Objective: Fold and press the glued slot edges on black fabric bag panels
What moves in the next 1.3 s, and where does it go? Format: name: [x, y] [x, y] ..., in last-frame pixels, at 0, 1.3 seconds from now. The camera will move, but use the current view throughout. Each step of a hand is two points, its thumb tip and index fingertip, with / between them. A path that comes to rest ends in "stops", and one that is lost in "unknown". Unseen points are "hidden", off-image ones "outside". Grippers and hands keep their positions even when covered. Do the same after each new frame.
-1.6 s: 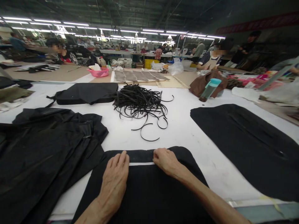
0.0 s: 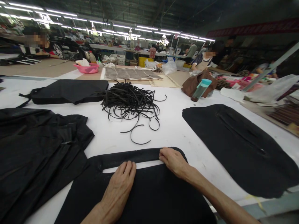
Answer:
left hand: [122, 176]/[134, 163] [138, 170]/[156, 159]
right hand: [162, 157]/[162, 160] [165, 152]/[166, 153]

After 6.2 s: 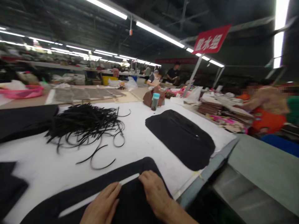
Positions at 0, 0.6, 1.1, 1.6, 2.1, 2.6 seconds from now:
black fabric panel with slot: [117, 202] outside outside outside outside [107, 221]
left hand: [113, 202]/[121, 189] outside/[123, 185] outside/[81, 208] outside/[65, 217] outside/[98, 207] outside/[96, 213]
right hand: [145, 185]/[138, 184] [130, 203]/[123, 186] [128, 206]/[121, 186] [126, 202]/[124, 184] [109, 212]/[101, 202] [141, 162]/[141, 157]

